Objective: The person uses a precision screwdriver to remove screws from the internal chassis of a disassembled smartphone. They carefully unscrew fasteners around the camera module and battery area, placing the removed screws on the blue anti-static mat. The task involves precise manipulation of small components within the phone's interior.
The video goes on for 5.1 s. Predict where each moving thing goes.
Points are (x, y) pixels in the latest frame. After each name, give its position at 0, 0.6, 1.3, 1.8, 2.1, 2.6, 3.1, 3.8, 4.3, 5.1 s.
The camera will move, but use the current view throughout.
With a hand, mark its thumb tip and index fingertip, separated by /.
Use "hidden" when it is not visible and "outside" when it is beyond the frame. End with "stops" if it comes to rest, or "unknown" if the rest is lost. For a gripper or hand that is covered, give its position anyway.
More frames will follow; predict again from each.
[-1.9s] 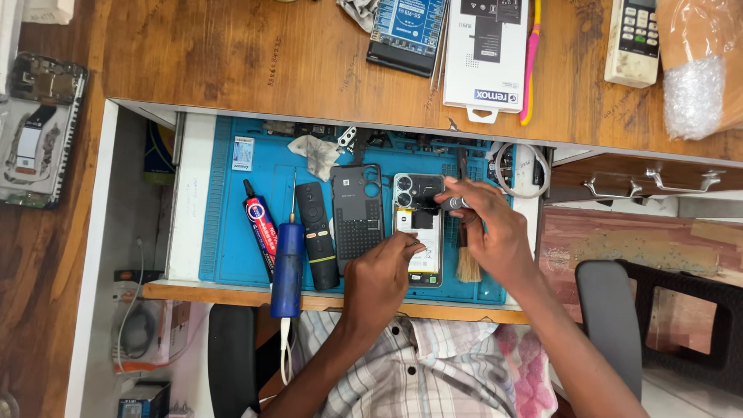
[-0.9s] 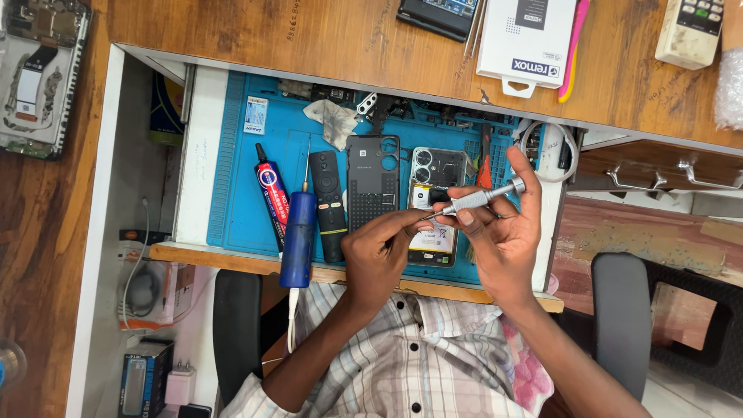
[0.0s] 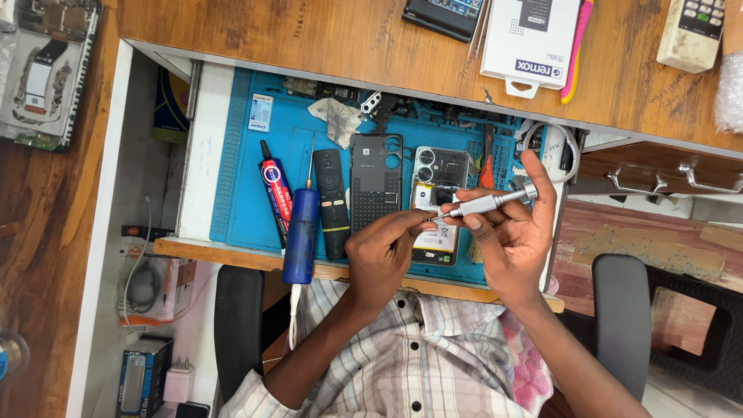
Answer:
silver precision screwdriver: (485, 203) (485, 201) (491, 198) (493, 195) (498, 172) (483, 173) (480, 171) (460, 174) (456, 175) (479, 187)
left hand: (412, 221)/(426, 211) (407, 224)/(424, 211) (421, 224)/(426, 211) (422, 223)/(427, 212) (416, 221)/(426, 215) (412, 216)/(422, 213) (413, 223)/(426, 216) (412, 219)/(423, 211) (413, 205)/(415, 200) (408, 211)/(413, 203)
right hand: (473, 219)/(527, 157) (472, 215)/(526, 154) (476, 211)/(531, 152) (478, 210)/(535, 151) (484, 178)/(538, 129) (466, 179)/(516, 132) (463, 178)/(511, 130) (470, 179)/(464, 141) (462, 180)/(460, 146) (473, 193)/(528, 146)

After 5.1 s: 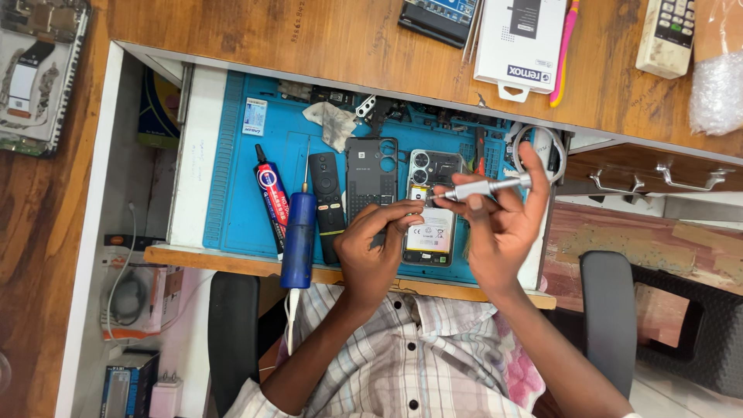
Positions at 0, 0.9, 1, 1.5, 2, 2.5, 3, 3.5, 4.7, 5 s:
silver precision screwdriver: (478, 188) (475, 204) (475, 204) (488, 197) (452, 159) (465, 161) (463, 164) (459, 165) (449, 163) (452, 162)
left hand: (409, 213)/(414, 205) (400, 219)/(413, 208) (402, 219)/(414, 211) (397, 213)/(408, 204) (405, 205)/(414, 200) (407, 211)/(413, 172) (405, 213)/(410, 190) (412, 215)/(408, 218) (431, 247)/(420, 239) (423, 240)/(417, 236)
right hand: (473, 195)/(525, 148) (468, 214)/(517, 159) (466, 213)/(516, 159) (483, 205)/(539, 152) (446, 167)/(470, 121) (460, 166)/(500, 120) (454, 169)/(490, 122) (450, 171)/(482, 124) (442, 169)/(469, 122) (446, 169)/(472, 122)

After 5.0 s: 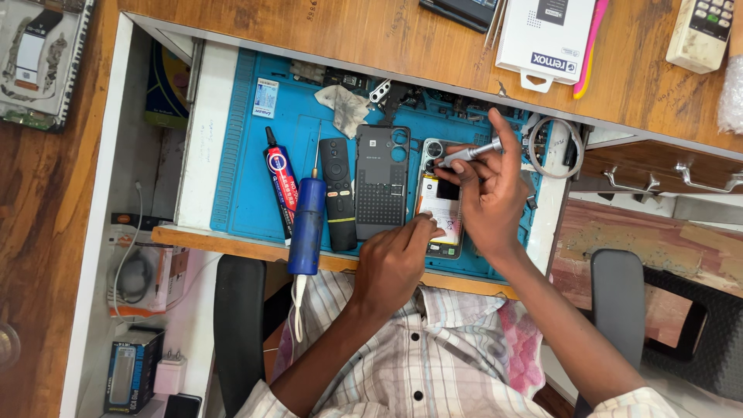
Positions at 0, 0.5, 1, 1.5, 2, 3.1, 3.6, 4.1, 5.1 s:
silver precision screwdriver: (467, 154) (465, 156) (466, 156) (460, 161) (445, 167) (438, 166) (459, 167) (454, 181) (462, 177)
left hand: (432, 233)/(426, 229) (415, 223)/(425, 194) (412, 221)/(419, 184) (416, 218)/(417, 195) (415, 222)/(421, 197) (416, 216)/(416, 209) (402, 215)/(411, 201) stops
right hand: (459, 161)/(491, 113) (454, 163)/(488, 115) (456, 163)/(493, 115) (460, 166)/(479, 122) (451, 168)/(448, 139) (461, 168)/(435, 136) (453, 176)/(493, 120) (449, 189)/(479, 127) (462, 184)/(493, 122)

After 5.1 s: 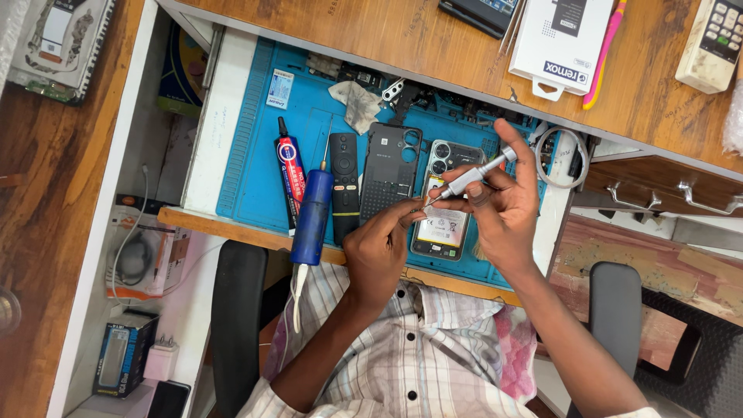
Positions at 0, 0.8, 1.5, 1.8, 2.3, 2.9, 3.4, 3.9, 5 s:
silver precision screwdriver: (470, 178) (475, 143) (453, 150) (450, 148) (454, 144) (486, 160) (480, 165) (497, 159) (525, 153)
left hand: (407, 213)/(413, 200) (419, 216)/(421, 212) (423, 221)/(426, 217) (423, 220)/(426, 216) (424, 216)/(426, 211) (411, 186)/(421, 174) (412, 189)/(425, 177) (409, 190)/(419, 178) (437, 206)/(435, 199)
right hand: (470, 184)/(503, 126) (456, 151)/(509, 107) (474, 155)/(456, 125) (465, 160)/(450, 122) (466, 153)/(461, 121) (480, 170)/(531, 120) (470, 174)/(521, 120) (493, 169)/(542, 117) (516, 153)/(558, 122)

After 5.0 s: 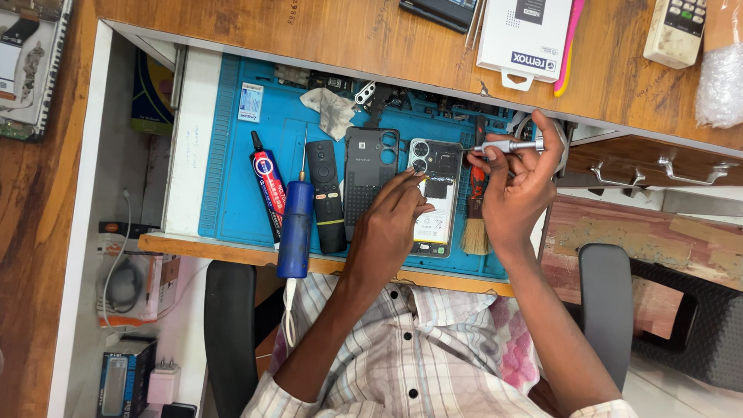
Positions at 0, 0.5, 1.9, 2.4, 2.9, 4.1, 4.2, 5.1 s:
left hand: (421, 207)/(418, 200) (424, 206)/(419, 194) (439, 173)/(439, 165) (437, 176)/(445, 160) (434, 177)/(445, 164) (422, 166)/(422, 163) (421, 167)/(424, 164) (426, 170)/(427, 167)
right hand: (495, 147)/(533, 113) (494, 150)/(534, 116) (488, 157)/(536, 115) (501, 156)/(549, 111) (494, 160)/(542, 114) (492, 151)/(535, 119) (492, 152)/(539, 118) (494, 139)/(529, 117)

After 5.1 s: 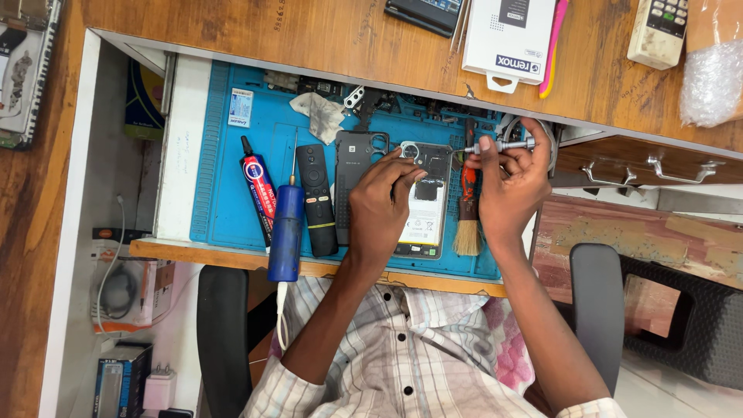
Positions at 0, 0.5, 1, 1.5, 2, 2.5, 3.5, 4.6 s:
silver precision screwdriver: (499, 146) (498, 150) (498, 150) (499, 151) (497, 153) (496, 155) (474, 148) hidden
right hand: (485, 140)/(519, 118) (486, 145)/(527, 118) (486, 147)/(528, 117) (486, 147)/(530, 118) (484, 151)/(523, 120) (484, 154)/(524, 122) (460, 158)/(485, 112) (482, 173)/(469, 145)

